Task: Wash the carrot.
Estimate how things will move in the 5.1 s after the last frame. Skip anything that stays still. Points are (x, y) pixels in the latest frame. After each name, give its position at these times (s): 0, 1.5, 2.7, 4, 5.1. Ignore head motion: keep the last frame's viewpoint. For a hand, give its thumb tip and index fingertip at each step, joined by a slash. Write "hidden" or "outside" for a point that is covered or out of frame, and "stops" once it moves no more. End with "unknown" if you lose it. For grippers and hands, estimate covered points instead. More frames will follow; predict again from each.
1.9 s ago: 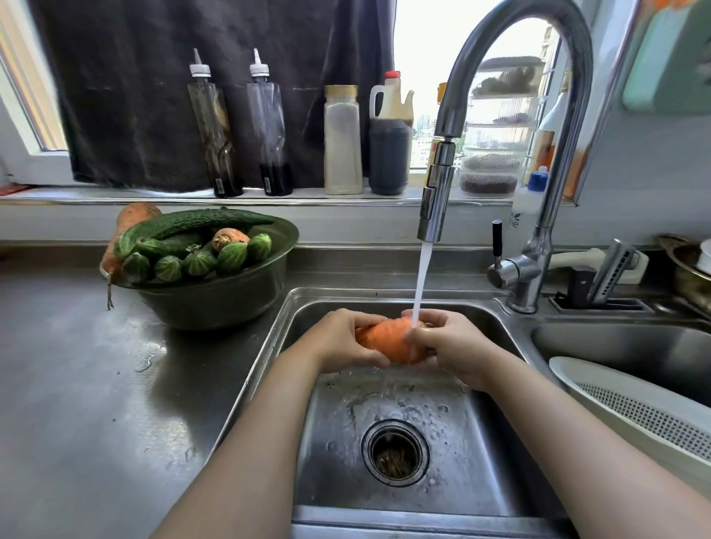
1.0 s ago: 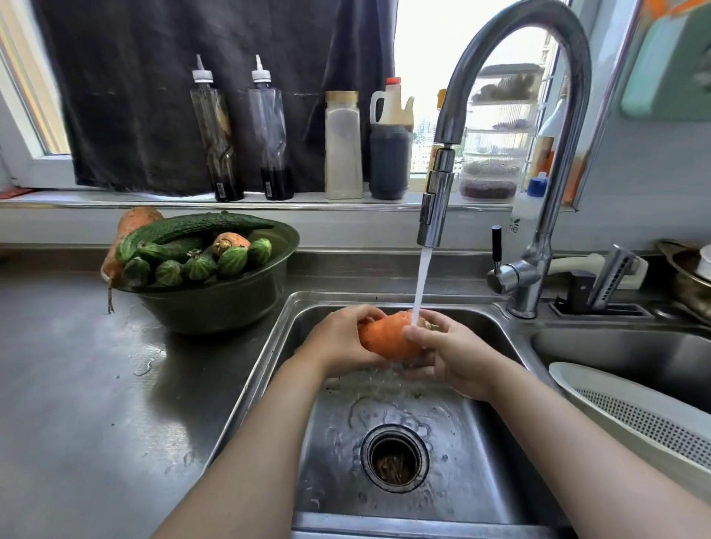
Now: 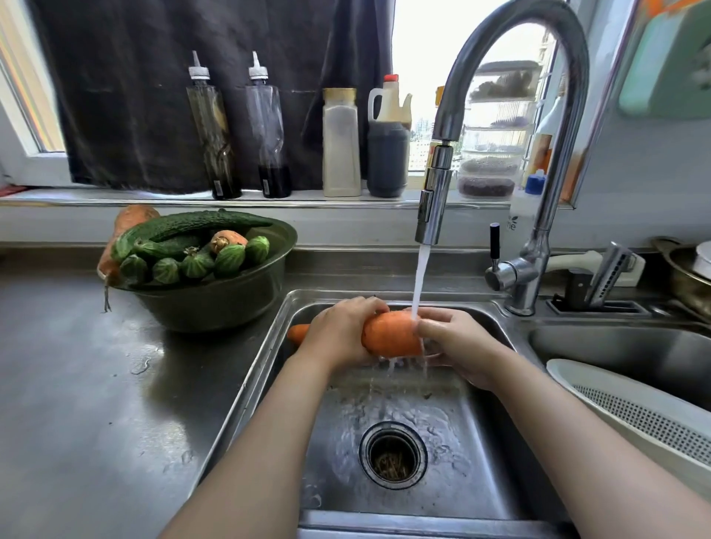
large orange carrot: (373, 335) (378, 341) (399, 344) (404, 354) (406, 351)
left hand: (383, 356)/(388, 307) (389, 374)/(391, 323) (382, 306)/(394, 314) (370, 292)/(375, 290) (386, 295)/(377, 290)
right hand: (407, 329)/(400, 314) (412, 333)/(397, 318) (398, 330)/(387, 340) (406, 339)/(393, 356) (406, 341)/(388, 345)

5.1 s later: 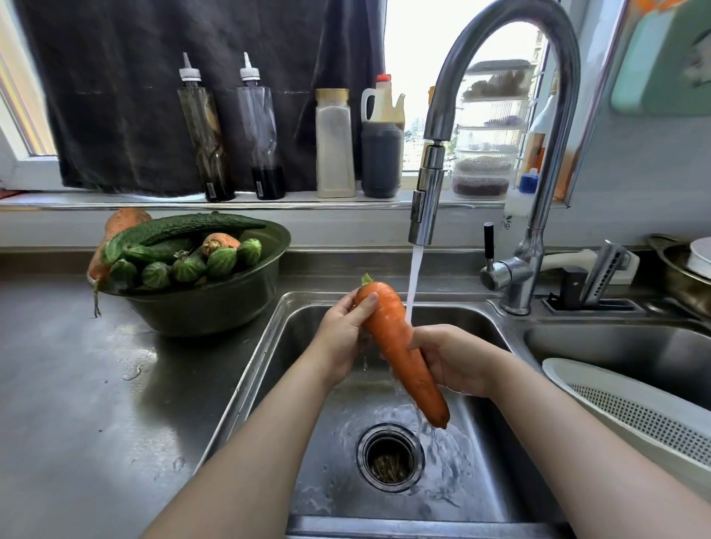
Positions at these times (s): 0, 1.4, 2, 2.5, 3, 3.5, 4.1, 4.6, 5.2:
large orange carrot: (401, 352) (407, 366) (405, 348) (401, 355) (404, 349) (398, 343) (401, 346) stops
left hand: (380, 296)/(372, 291) (396, 304)/(380, 299) (367, 291)/(365, 293) (371, 294)/(369, 292) (369, 291)/(360, 292) (352, 293)/(355, 292) (355, 291)/(357, 287) (360, 289)/(357, 285) (362, 290)/(357, 284)
right hand: (401, 343)/(383, 347) (395, 325)/(385, 346) (399, 326)/(388, 341) (398, 339)/(387, 348) (398, 332)/(388, 347) (399, 339)/(392, 346) (404, 341)/(391, 346) (392, 334)/(391, 340) (393, 327)/(394, 337)

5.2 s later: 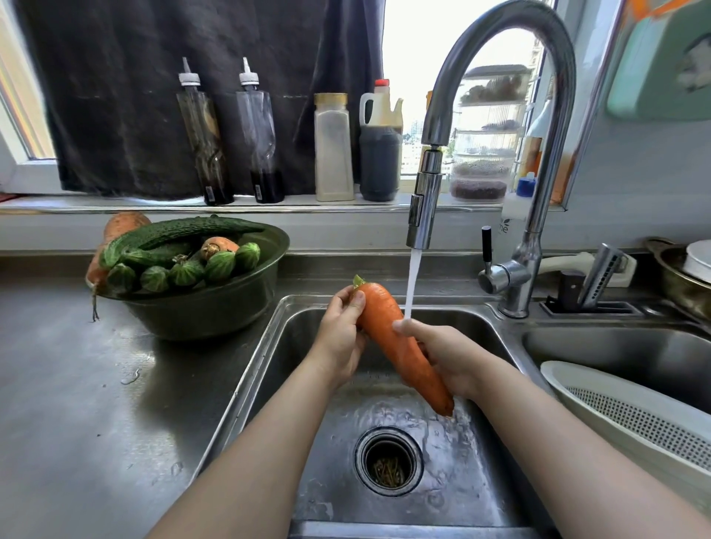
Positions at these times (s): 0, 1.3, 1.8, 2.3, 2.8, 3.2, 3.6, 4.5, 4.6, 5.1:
large orange carrot: (403, 349) (406, 360) (408, 361) (410, 360) (408, 362) (405, 364) (402, 359) (393, 375) (394, 378) (383, 374)
left hand: (361, 293)/(356, 287) (372, 303)/(368, 292) (376, 304)/(371, 291) (380, 303)/(372, 290) (383, 305)/(375, 289) (381, 303)/(372, 289) (365, 301)/(366, 288) (384, 309)/(401, 308) (389, 312)/(402, 306) (383, 304)/(394, 299)
right hand: (391, 330)/(393, 340) (395, 333)/(383, 342) (399, 335)/(386, 350) (397, 330)/(387, 345) (399, 335)/(385, 345) (396, 333)/(385, 345) (396, 347)/(386, 345) (390, 322)/(395, 307) (392, 328)/(390, 310) (397, 326)/(390, 313)

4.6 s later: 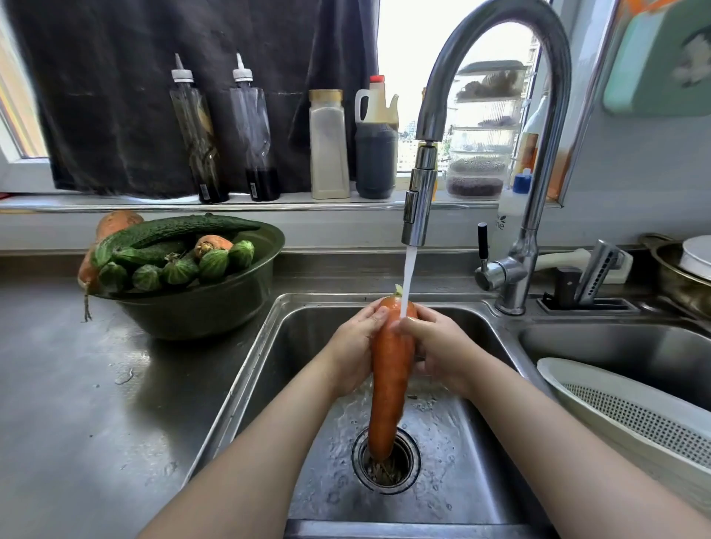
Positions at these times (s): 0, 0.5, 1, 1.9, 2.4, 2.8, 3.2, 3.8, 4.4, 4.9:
large orange carrot: (390, 376) (379, 372) (388, 385) (385, 321) (392, 371) (416, 389) (415, 397) (393, 389) (340, 388) (352, 386)
left hand: (385, 310)/(398, 303) (379, 302)/(390, 297) (401, 317)/(412, 308) (357, 307)/(338, 305) (385, 407)/(396, 391) (366, 357)/(379, 355) (392, 311)/(405, 317) (420, 378)/(415, 362) (358, 394)/(362, 386) (371, 386)/(373, 383)
right hand: (388, 326)/(386, 308) (393, 324)/(386, 311) (399, 299)/(399, 318) (410, 342)/(415, 317) (390, 323)/(382, 324) (394, 314)/(372, 347) (391, 319)/(374, 352) (403, 320)/(384, 334) (388, 337)/(380, 340) (405, 318)/(386, 327)

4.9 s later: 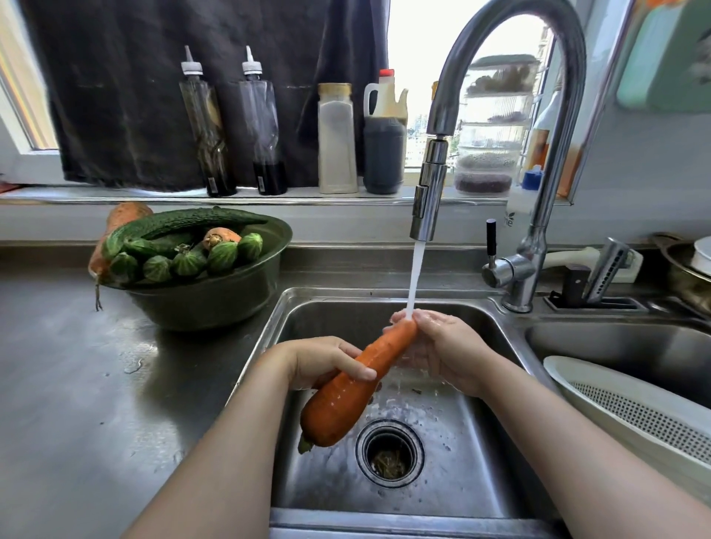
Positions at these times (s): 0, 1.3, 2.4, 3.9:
large orange carrot: (358, 380) (362, 367) (364, 362) (369, 351)
left hand: (377, 380)/(378, 378) (388, 355)/(383, 365) (393, 350)/(384, 359) (398, 361)/(384, 338)
right hand: (412, 314)/(392, 322) (398, 346)/(392, 327) (399, 340)/(394, 330) (392, 346)/(402, 318)

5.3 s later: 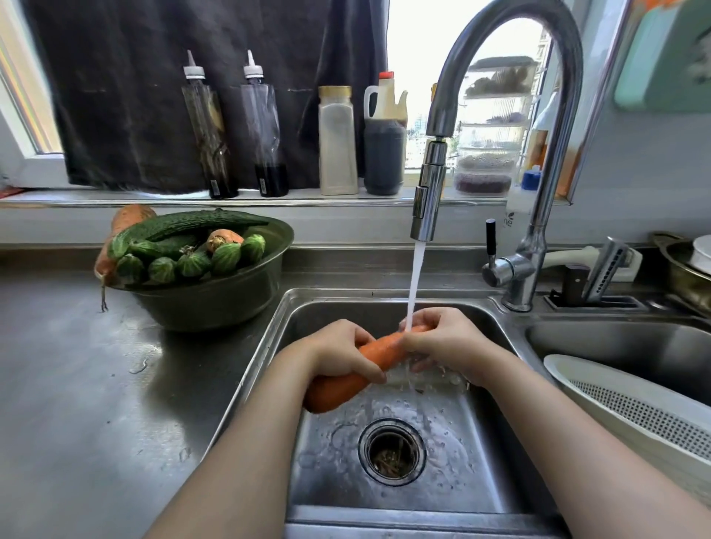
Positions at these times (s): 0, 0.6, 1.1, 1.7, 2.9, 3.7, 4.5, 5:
large orange carrot: (362, 366) (375, 349) (378, 343) (356, 364) (360, 375) (363, 366) (359, 362) (352, 376)
left hand: (385, 379)/(384, 363) (397, 360)/(392, 338) (389, 357)/(392, 334) (380, 368)/(386, 356) (374, 362)/(388, 374) (383, 334)/(394, 357) (383, 356)/(386, 357) (373, 370)/(380, 370)
right hand: (397, 344)/(399, 332) (394, 345)/(405, 324) (403, 343)/(405, 323) (413, 326)/(399, 318) (397, 314)/(392, 321) (401, 322)/(396, 303) (415, 315)/(399, 315) (397, 323)/(386, 319)

